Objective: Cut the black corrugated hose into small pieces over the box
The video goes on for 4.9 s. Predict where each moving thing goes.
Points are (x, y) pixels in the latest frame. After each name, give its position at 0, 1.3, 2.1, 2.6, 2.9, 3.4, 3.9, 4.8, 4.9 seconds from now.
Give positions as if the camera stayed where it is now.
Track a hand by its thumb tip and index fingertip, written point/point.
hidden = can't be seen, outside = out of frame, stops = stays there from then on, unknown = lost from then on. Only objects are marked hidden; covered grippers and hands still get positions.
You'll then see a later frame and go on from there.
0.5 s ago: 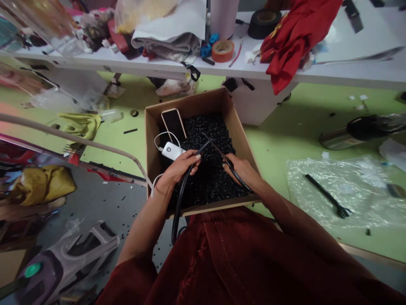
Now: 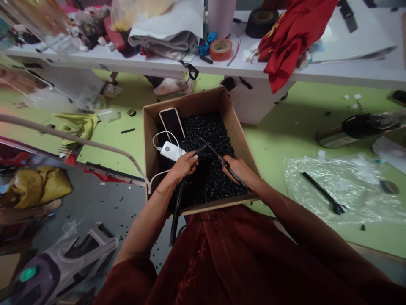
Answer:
black-handled scissors: (225, 162) (228, 154) (223, 159) (222, 160) (222, 159) (222, 160) (223, 158) stops
left hand: (199, 157)/(201, 157) (194, 149)/(194, 145) (193, 146)/(194, 143) (198, 150)/(199, 146) (200, 151)/(201, 146) (202, 152)/(204, 147) (205, 158)/(206, 154) (200, 155)/(201, 157) (200, 155)/(200, 158)
right hand: (225, 167)/(223, 166) (224, 161)/(224, 154) (217, 167)/(218, 156) (216, 167)/(217, 158) (216, 166)/(217, 159) (217, 165)/(217, 159) (223, 165)/(219, 160) (226, 164)/(223, 161) (227, 164)/(223, 161)

